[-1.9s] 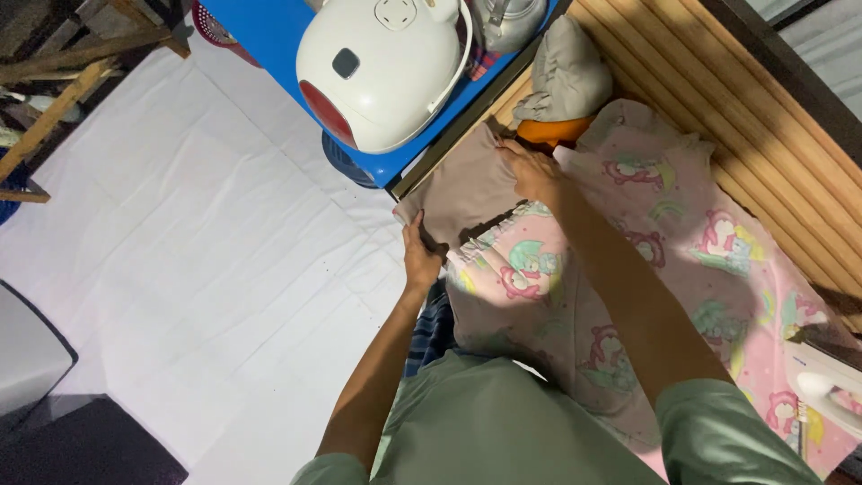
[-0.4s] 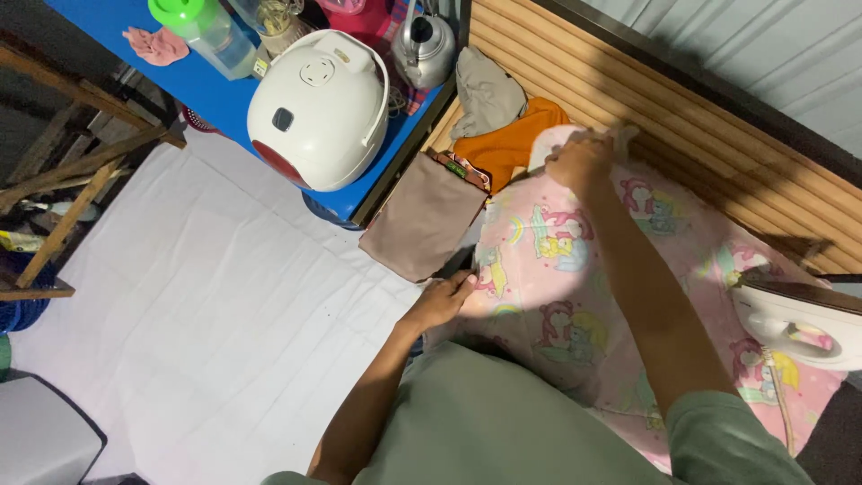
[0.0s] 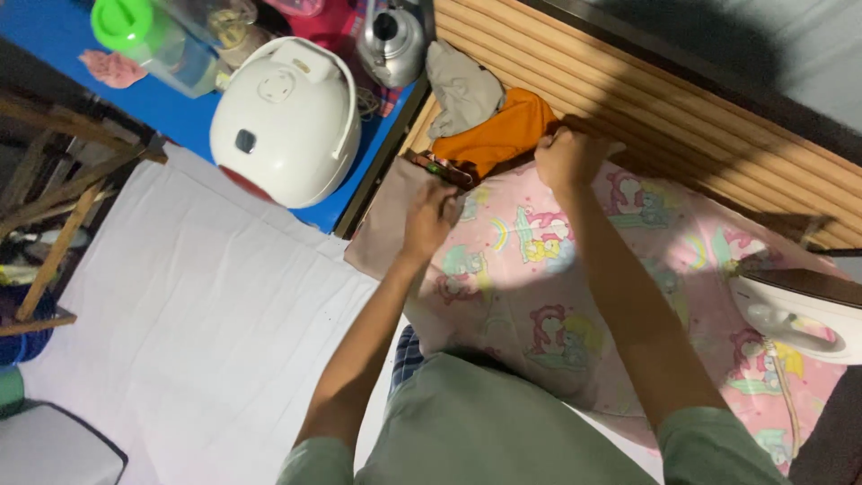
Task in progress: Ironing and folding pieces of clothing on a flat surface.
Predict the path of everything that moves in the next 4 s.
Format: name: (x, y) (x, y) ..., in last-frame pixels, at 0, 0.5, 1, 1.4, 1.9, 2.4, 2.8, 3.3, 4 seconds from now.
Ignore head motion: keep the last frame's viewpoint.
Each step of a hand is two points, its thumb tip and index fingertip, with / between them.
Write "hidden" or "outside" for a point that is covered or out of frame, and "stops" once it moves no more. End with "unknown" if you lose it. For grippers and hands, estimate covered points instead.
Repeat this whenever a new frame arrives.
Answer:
orange shorts: (496, 136) (500, 136) (493, 107) (524, 85) (531, 211) (510, 175) (585, 233) (590, 248) (588, 240)
left hand: (451, 200)/(452, 189) (485, 162)/(484, 157) (505, 73)/(514, 60) (596, 90)/(613, 32) (689, 238)/(693, 182) (689, 232)/(686, 190) (610, 271)/(594, 237) (624, 324)/(605, 244) (610, 292)/(593, 260)
right hand: (546, 138)/(557, 145) (551, 139)/(561, 142) (546, 144)/(570, 105) (556, 138)/(649, 67) (663, 209)/(671, 184) (689, 253)/(705, 209) outside outside outside

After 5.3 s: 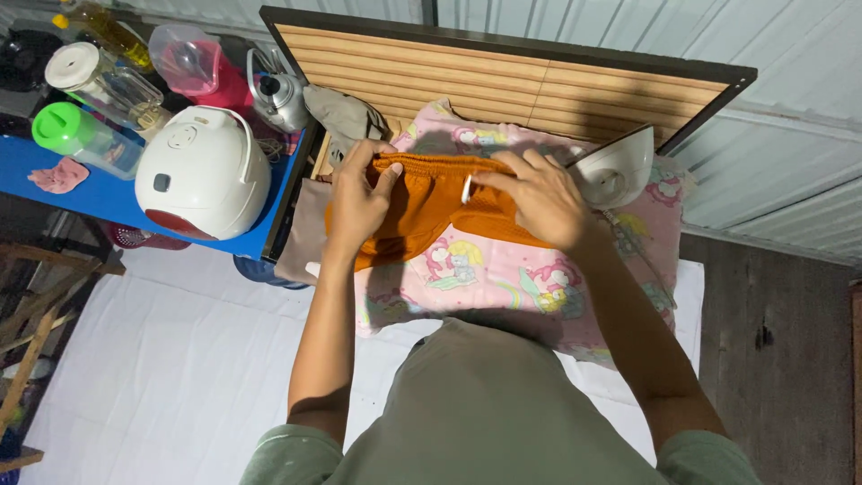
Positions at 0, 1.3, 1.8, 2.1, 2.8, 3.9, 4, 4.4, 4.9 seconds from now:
orange shorts: (444, 205) (439, 173) (444, 101) (441, 135) (506, 209) (486, 244) (485, 245) (482, 242) (482, 239)
left hand: (398, 165)/(388, 152) (439, 125)/(430, 89) (387, 72)/outside (413, 73)/(387, 2) (317, 132)/(341, 121) (392, 184)/(383, 189) (398, 186)/(383, 189) stops
right hand: (524, 206)/(477, 185) (455, 221)/(466, 149) (499, 214)/(535, 185) (451, 229)/(485, 187) (644, 184)/(642, 174) (588, 223)/(611, 217) (582, 225)/(616, 219) (594, 223)/(620, 222) (601, 188)/(620, 183)

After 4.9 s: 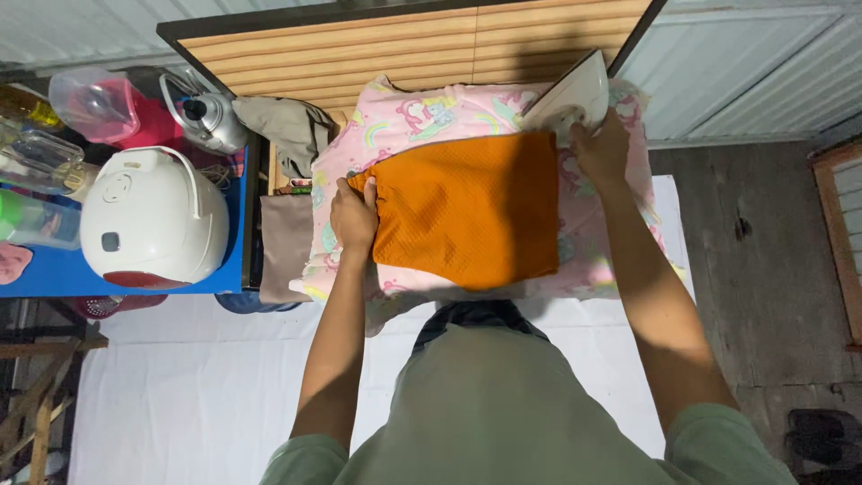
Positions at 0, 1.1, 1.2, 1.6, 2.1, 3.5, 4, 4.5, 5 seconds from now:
orange shorts: (466, 209) (462, 219) (464, 219) (466, 219) (468, 215) (475, 212) (456, 201) (458, 197) (456, 193)
white clothes iron: (571, 101) (605, 88) (604, 88) (599, 81) stops
left hand: (373, 181)/(351, 189) (371, 190)/(352, 200) (371, 193)/(351, 196) (375, 192)/(354, 190) (373, 190)/(346, 185) (360, 187)/(360, 182) (355, 176)/(352, 175) (356, 166)/(332, 162) (365, 181)/(331, 171)
right hand: (572, 124)/(588, 114) (597, 110)/(609, 85) (595, 112)/(608, 87) (592, 146)/(595, 141) (543, 143)/(554, 152) (557, 142)/(561, 130) (499, 167)/(494, 128) (464, 180)/(455, 148) (434, 204)/(425, 165)

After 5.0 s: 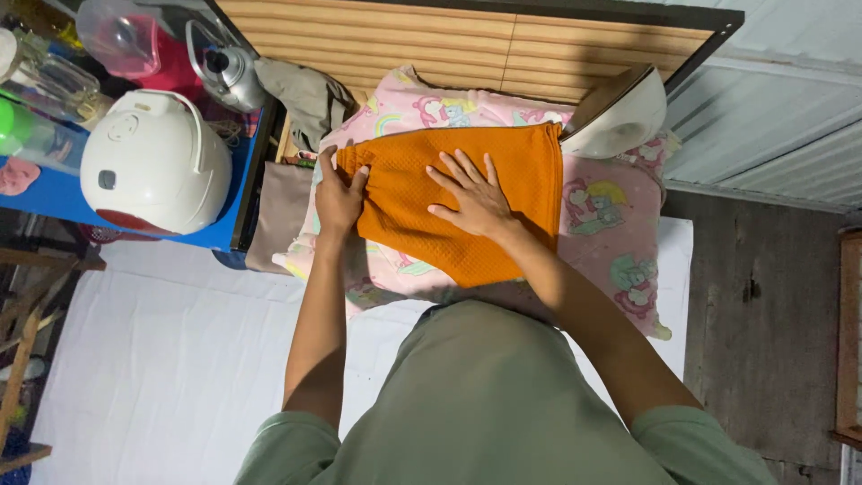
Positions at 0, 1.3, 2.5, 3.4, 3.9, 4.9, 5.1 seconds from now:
orange shorts: (455, 199) (454, 196) (453, 193) (459, 196) (457, 195) (473, 228) (473, 228)
left hand: (368, 169)/(337, 152) (360, 208)/(325, 200) (366, 206)/(340, 196) (365, 210)/(336, 194) (390, 238)/(379, 208) (371, 189)/(366, 179) (377, 183)/(364, 172)
right hand: (431, 206)/(430, 165) (537, 240)/(566, 206) (514, 253)/(516, 249) (535, 281)/(517, 256) (545, 263)/(538, 243) (570, 169)/(588, 179) (557, 177)/(577, 183)

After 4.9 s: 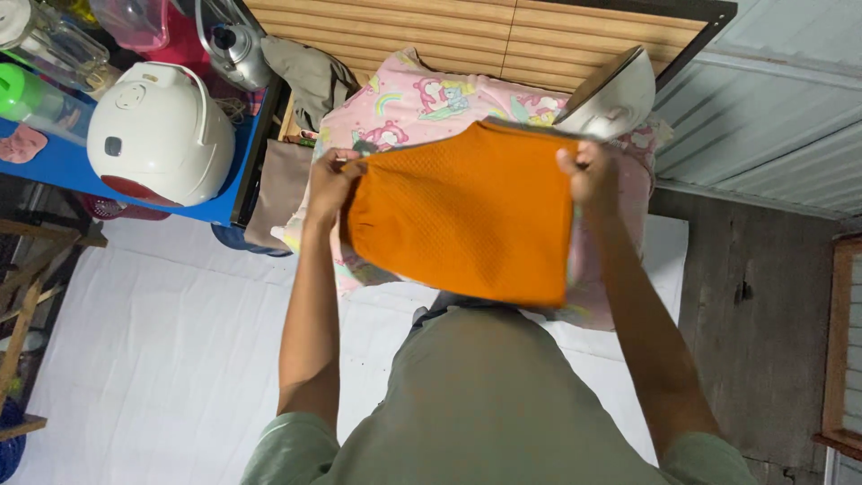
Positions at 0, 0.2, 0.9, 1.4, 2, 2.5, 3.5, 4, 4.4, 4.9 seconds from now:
orange shorts: (465, 213) (465, 214) (458, 219) (456, 196) (458, 192) (462, 189) (460, 193) (460, 193) (468, 198) (460, 194)
left hand: (363, 168)/(358, 157) (369, 163)/(357, 152) (365, 180)/(356, 189) (359, 161)/(337, 147) (360, 181)/(354, 150) (367, 188)/(352, 147) (398, 177)/(400, 132) (468, 179)/(464, 147) (473, 168)/(468, 142) (477, 125)/(479, 109)
right hand: (560, 154)/(578, 165) (548, 163)/(567, 170) (478, 142)/(487, 131) (478, 105)/(487, 84) (410, 201)/(411, 152) (403, 207)/(397, 166) (492, 220)/(508, 180) (514, 192)/(529, 159) (559, 194)/(584, 169) (537, 183)/(556, 164)

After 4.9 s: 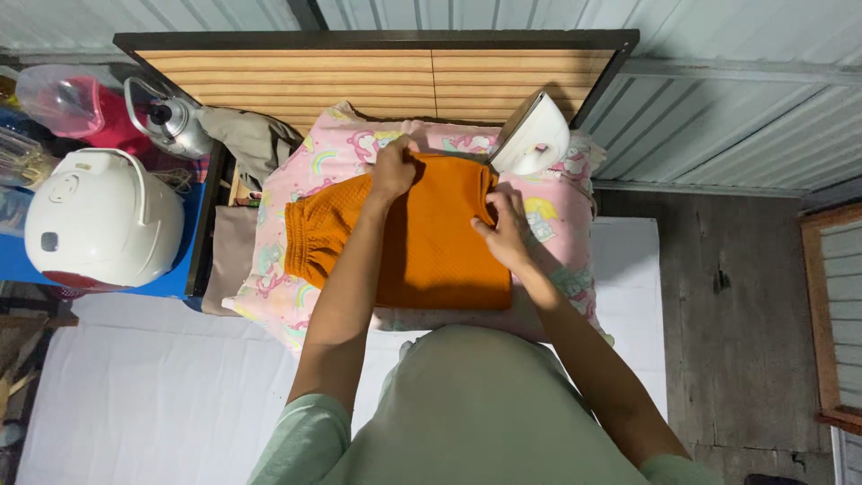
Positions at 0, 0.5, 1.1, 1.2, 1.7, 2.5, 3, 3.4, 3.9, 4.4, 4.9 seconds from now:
white clothes iron: (532, 136) (532, 136) (532, 136) (532, 136) (532, 136) (532, 141) (491, 223) (486, 203) (473, 219) (445, 228) (422, 224)
left hand: (415, 166)/(415, 150) (410, 202)/(399, 175) (317, 225)/(299, 236) (312, 222)/(294, 224) (318, 236)/(296, 209) (320, 239)/(297, 218) (320, 241)/(300, 221) (321, 241)/(298, 220) (322, 240)/(300, 219) (318, 241)/(296, 219) (303, 225)/(298, 228)
right hand: (477, 217)/(491, 198) (488, 218)/(510, 184) (484, 241)/(485, 197) (484, 242)/(486, 198) (434, 245)/(430, 213) (533, 138)/(540, 129) (470, 203)/(473, 177) (468, 175)/(475, 159) (451, 191)/(459, 170) (414, 212)/(415, 192) (383, 219)/(377, 200)

